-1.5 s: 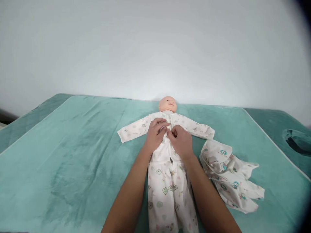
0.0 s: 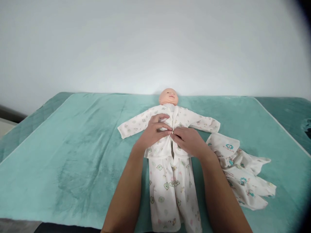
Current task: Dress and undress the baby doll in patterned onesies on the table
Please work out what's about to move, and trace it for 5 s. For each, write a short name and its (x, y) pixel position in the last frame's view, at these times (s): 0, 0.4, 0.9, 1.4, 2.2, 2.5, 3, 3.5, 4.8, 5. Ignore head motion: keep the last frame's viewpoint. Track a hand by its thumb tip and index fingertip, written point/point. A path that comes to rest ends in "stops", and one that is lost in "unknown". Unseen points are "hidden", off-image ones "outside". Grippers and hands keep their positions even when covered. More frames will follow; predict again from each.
white baby shirt with green and pink print: (171, 129) (170, 129) (169, 129) (144, 126) (143, 134) (142, 134) (143, 135) (149, 133) (194, 122) (195, 123)
left hand: (171, 132)/(172, 132) (170, 130)/(173, 129) (167, 129)/(170, 128) (124, 120)/(121, 117) (139, 114)/(139, 113) (135, 116)/(137, 116) (135, 115)/(137, 116) (131, 116)/(135, 115) (181, 115)/(182, 109) (192, 118)/(190, 105)
right hand: (173, 135)/(179, 141) (174, 133)/(178, 137) (174, 126)/(177, 130) (208, 116)/(207, 122) (184, 115)/(183, 109) (177, 108)/(173, 101) (142, 122)/(140, 117) (150, 113)/(149, 109) (210, 117)/(211, 114) (211, 115)/(215, 115)

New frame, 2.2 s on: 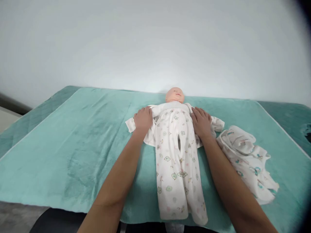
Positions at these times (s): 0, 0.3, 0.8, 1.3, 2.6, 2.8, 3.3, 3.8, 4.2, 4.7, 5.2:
baby doll: (176, 129) (176, 129) (177, 131) (184, 128) (184, 127) (181, 127) (177, 127) (175, 127) (172, 126) (170, 127) (181, 128)
white baby shirt with green and pink print: (153, 129) (151, 130) (153, 131) (158, 129) (202, 121) (203, 123) (202, 122) (203, 126) (195, 127) (192, 126) (200, 130)
left hand: (150, 111)/(150, 110) (146, 112)/(147, 113) (146, 111)/(148, 113) (142, 112)/(146, 111) (192, 112)/(193, 107) (202, 117)/(200, 104) (193, 118)/(192, 105) (199, 113)/(200, 110) (187, 104)/(190, 103) (188, 105)/(190, 101) (194, 111)/(196, 107)
right hand: (194, 114)/(192, 108) (188, 106)/(184, 99) (152, 118)/(150, 113) (161, 109)/(160, 106) (219, 117)/(220, 114) (220, 116)/(224, 116) (232, 115)/(228, 117) (228, 117)/(226, 120) (233, 118)/(229, 120) (234, 118)/(229, 120) (238, 114)/(233, 112)

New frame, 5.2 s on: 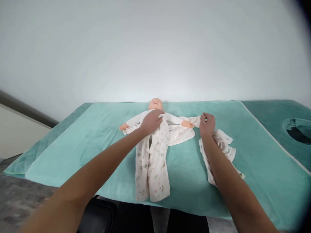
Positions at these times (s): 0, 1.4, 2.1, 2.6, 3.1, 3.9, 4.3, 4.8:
white baby pants with green and pink print: (153, 162) (147, 163) (148, 168) (150, 171) (153, 177) (158, 196) outside (43, 231)
left hand: (161, 118)/(164, 114) (139, 144)/(141, 134) (138, 151)/(138, 142) (137, 157)/(136, 154) (140, 172)/(138, 168) (142, 205)/(147, 186) outside/(141, 229) (23, 194)/(16, 168)
right hand: (201, 117)/(200, 116) (164, 128)/(166, 133) (163, 142)/(165, 142) (161, 150)/(163, 151) (164, 166)/(165, 166) (168, 201)/(173, 199) outside (89, 173)/(101, 164)

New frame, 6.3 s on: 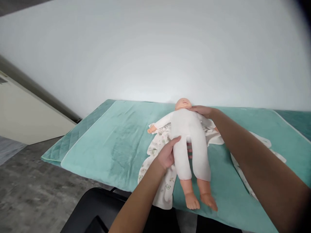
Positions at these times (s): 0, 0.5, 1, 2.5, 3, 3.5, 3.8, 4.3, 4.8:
baby doll: (188, 129) (135, 118) (141, 117) stops
white baby shirt with green and pink print: (209, 133) (209, 133) (209, 133) hidden outside stops
white baby pants with green and pink print: (158, 170) (158, 170) (158, 170) hidden (97, 232) stops
white baby shirt with teal print: (260, 142) (260, 142) (260, 142) (260, 142) (260, 142) (255, 161) (255, 137) (197, 166) (192, 163)
white baby pants with teal print: (268, 185) (268, 185) (268, 185) (268, 185) (268, 185) (277, 184) outside hidden hidden
left hand: (180, 138)/(188, 142) (129, 124)/(137, 131) (125, 130)/(123, 128) unknown

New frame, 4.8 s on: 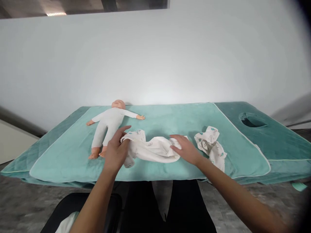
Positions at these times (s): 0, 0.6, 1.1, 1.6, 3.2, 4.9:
baby doll: (111, 120) (111, 120) (111, 120) (111, 120) (111, 120) (122, 114)
white baby shirt with teal print: (153, 148) (154, 158) (164, 160) (173, 155) (166, 132) (154, 131)
left hand: (128, 140)/(130, 129) (148, 155)/(146, 137) (148, 148)/(140, 151) (139, 135)/(138, 138) (146, 125)/(146, 121) (118, 114)/(124, 117)
right hand: (174, 144)/(171, 134) (145, 146)/(152, 148) (183, 144)/(193, 144) (193, 135)/(197, 140) (185, 124)/(185, 120) (132, 100)/(135, 104)

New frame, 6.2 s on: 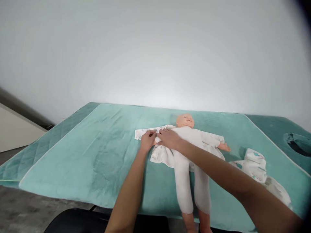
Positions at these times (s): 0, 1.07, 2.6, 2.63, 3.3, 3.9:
baby doll: (189, 148) (192, 152) (196, 154) (196, 154) (197, 155) (188, 143)
white baby shirt with teal print: (165, 151) (166, 150) (170, 150) (169, 150) (175, 148) (182, 139)
left hand: (155, 132)/(156, 132) (152, 130)/(154, 131) (171, 136)/(172, 136) (170, 136)/(170, 135) (170, 133)/(168, 135) (186, 121)/(185, 122)
right hand: (158, 144)/(158, 137) (164, 133)/(164, 128) (168, 138)/(167, 139) (169, 138)/(168, 139) (215, 145)/(211, 151) (201, 144)/(201, 136)

